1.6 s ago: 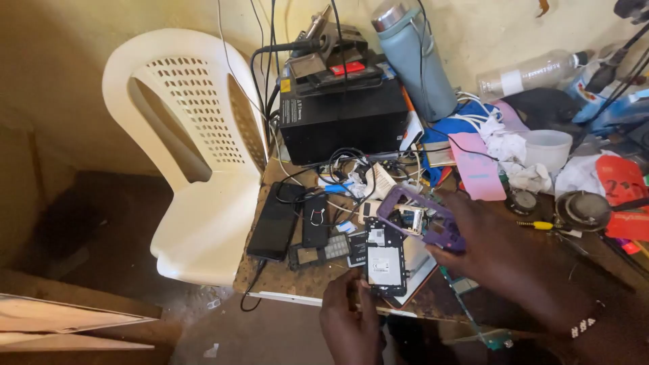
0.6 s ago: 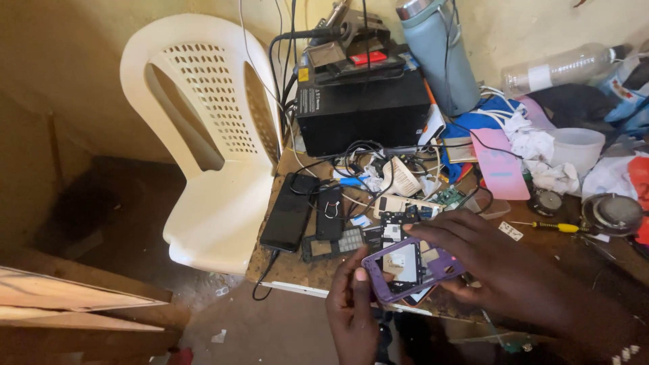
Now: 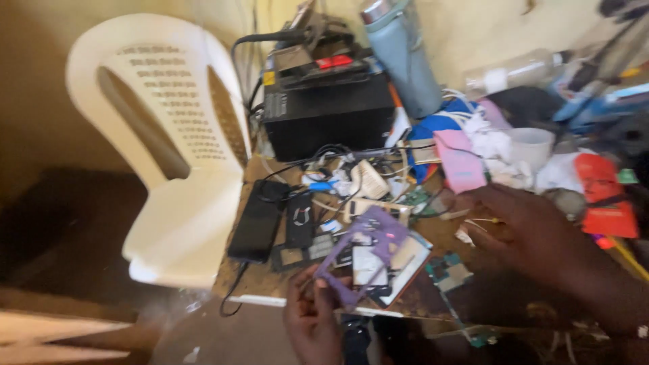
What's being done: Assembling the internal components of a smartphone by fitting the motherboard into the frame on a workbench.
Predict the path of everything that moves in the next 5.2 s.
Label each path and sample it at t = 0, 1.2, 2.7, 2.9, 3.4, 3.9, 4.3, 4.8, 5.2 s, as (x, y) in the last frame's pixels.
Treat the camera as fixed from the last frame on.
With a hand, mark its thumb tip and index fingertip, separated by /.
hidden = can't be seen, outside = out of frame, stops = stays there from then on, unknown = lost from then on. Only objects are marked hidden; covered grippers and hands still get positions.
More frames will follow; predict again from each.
purple phone frame: (361, 255) (323, 242) (332, 255) (333, 259) (332, 264) (338, 266) (356, 274) (391, 297) (399, 295)
teal phone motherboard: (449, 274) (449, 274) (459, 275) (459, 276) (473, 260) (512, 280) (488, 303) (405, 306) (393, 297)
left hand: (321, 279)/(318, 268) (326, 278)/(312, 268) (354, 290)/(327, 265) (354, 290)/(328, 272) (348, 294)/(326, 274) (354, 296)/(331, 273) (367, 300)/(341, 256) (372, 307)/(359, 266) (365, 305)/(363, 265)
right hand: (466, 235)/(453, 209) (430, 303)/(459, 262) (472, 329)/(476, 312) (474, 325)/(475, 310) (535, 289)/(528, 269) (529, 277)/(530, 283) (510, 278)/(518, 294) (494, 284)/(495, 291) (489, 276)/(491, 285)

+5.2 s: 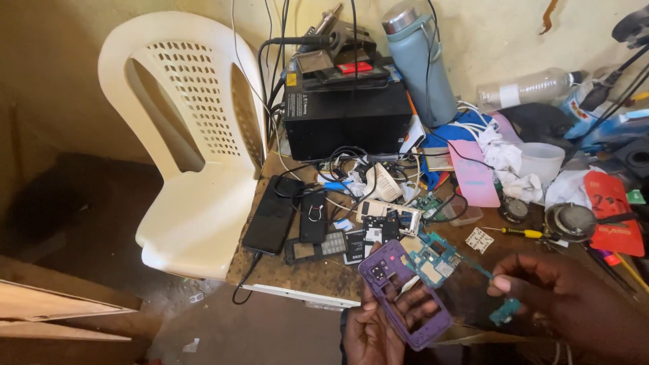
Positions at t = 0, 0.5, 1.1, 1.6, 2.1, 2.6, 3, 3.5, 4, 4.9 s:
teal phone motherboard: (433, 259) (429, 249) (417, 246) stops
left hand: (372, 301)/(371, 263) (378, 299)/(371, 256) (380, 298)/(370, 252) stops
right hand: (495, 281)/(496, 290) (490, 275)/(487, 285) (467, 281)/(465, 284) stops

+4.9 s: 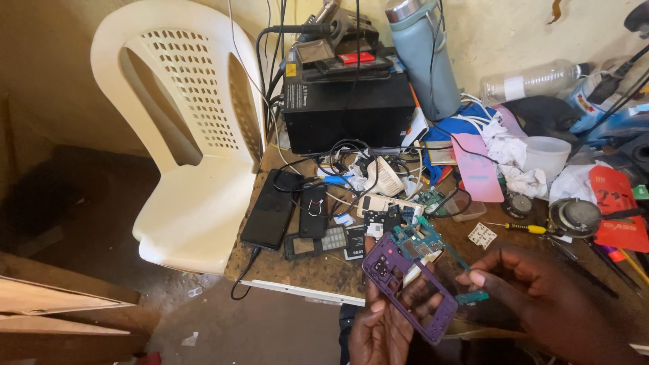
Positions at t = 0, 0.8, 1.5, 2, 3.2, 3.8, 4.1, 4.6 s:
purple phone frame: (410, 289) (409, 288) (409, 288) (408, 288) (436, 318) (436, 319) (422, 320) (424, 319)
teal phone motherboard: (418, 241) (418, 241) (418, 241) (417, 246) (427, 284) (427, 285) (418, 294) (419, 292)
left hand: (384, 297)/(370, 246) (383, 293)/(369, 245) (382, 293)/(369, 246) (381, 296)/(369, 245) (403, 292)/(412, 252) (400, 294)/(414, 253) (413, 310)/(407, 260) (425, 301)/(402, 249)
right hand: (473, 278)/(470, 281) (473, 277)/(470, 282) (471, 279)/(470, 284) (465, 287)/(466, 290) (432, 315)/(429, 292) (425, 315)/(425, 297) (441, 343)/(430, 274) (453, 290)/(431, 272)

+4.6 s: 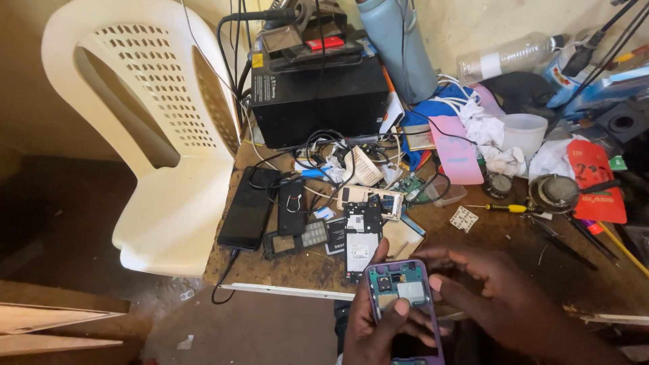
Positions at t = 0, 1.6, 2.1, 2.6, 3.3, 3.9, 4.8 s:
purple phone frame: (406, 314) hidden hidden (435, 314) (285, 233) (294, 254) (294, 254)
teal phone motherboard: (400, 287) (431, 298) (429, 300) (464, 288) (505, 236) (467, 231) (435, 243)
black phone chassis with silver plate: (363, 239) (363, 239) (363, 239) (363, 239) (363, 239) (363, 239) (394, 272)
right hand: (433, 282)/(412, 265) (433, 323)/(438, 304) (434, 331)/(427, 306) (461, 310)/(457, 290) (535, 236)/(478, 214) (464, 249)/(466, 226) (432, 270)/(425, 229)

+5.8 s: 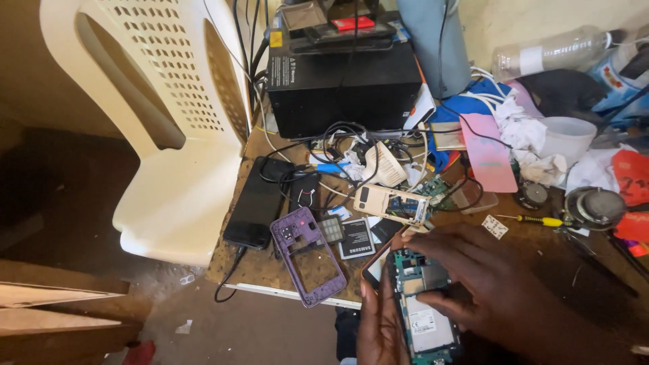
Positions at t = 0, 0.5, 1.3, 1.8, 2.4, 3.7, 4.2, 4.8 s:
teal phone motherboard: (419, 272) (425, 275) (436, 282) (429, 272) (419, 278) (410, 276) stops
left hand: (364, 280)/(403, 241) (368, 282)/(406, 240) (447, 316)/(403, 253) (429, 310)/(389, 241) (427, 321)/(411, 244) (409, 296)/(398, 243) (407, 291)/(390, 241) (412, 298)/(394, 243)
right hand: (418, 301)/(407, 244) (429, 300)/(419, 248) (434, 302)/(409, 260) (434, 305)/(431, 251) (433, 303)/(419, 254) (427, 303)/(421, 249) (427, 302)/(417, 257) (431, 303)/(419, 257)

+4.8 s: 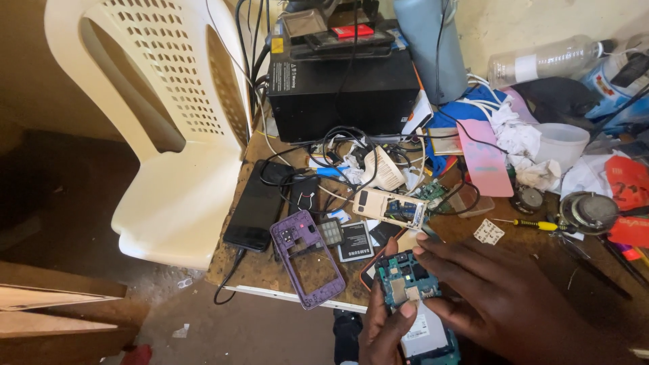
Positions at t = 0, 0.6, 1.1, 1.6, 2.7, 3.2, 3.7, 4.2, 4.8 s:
teal phone motherboard: (408, 279) (408, 278) (411, 278) (410, 275) (432, 284) (390, 274) (375, 271) (349, 262) (345, 263)
black phone chassis with silver plate: (419, 316) (418, 315) (422, 315) (422, 314) (435, 324) (405, 314) (394, 307) (376, 288) (377, 281)
left hand: (412, 299)/(393, 245) (407, 293)/(394, 258) (410, 293)/(395, 246) (407, 287)/(410, 259) (422, 301)/(422, 267) (399, 288)/(397, 278) (380, 281)/(362, 254) (354, 281)/(348, 264) (356, 281)/(346, 255)
right hand: (430, 304)/(418, 259) (430, 303)/(417, 256) (437, 277)/(437, 284) (430, 275)/(435, 297) (417, 285)/(419, 290) (428, 278)/(453, 307) (413, 311)/(432, 329) (414, 315)/(399, 298) (412, 306)/(402, 278)

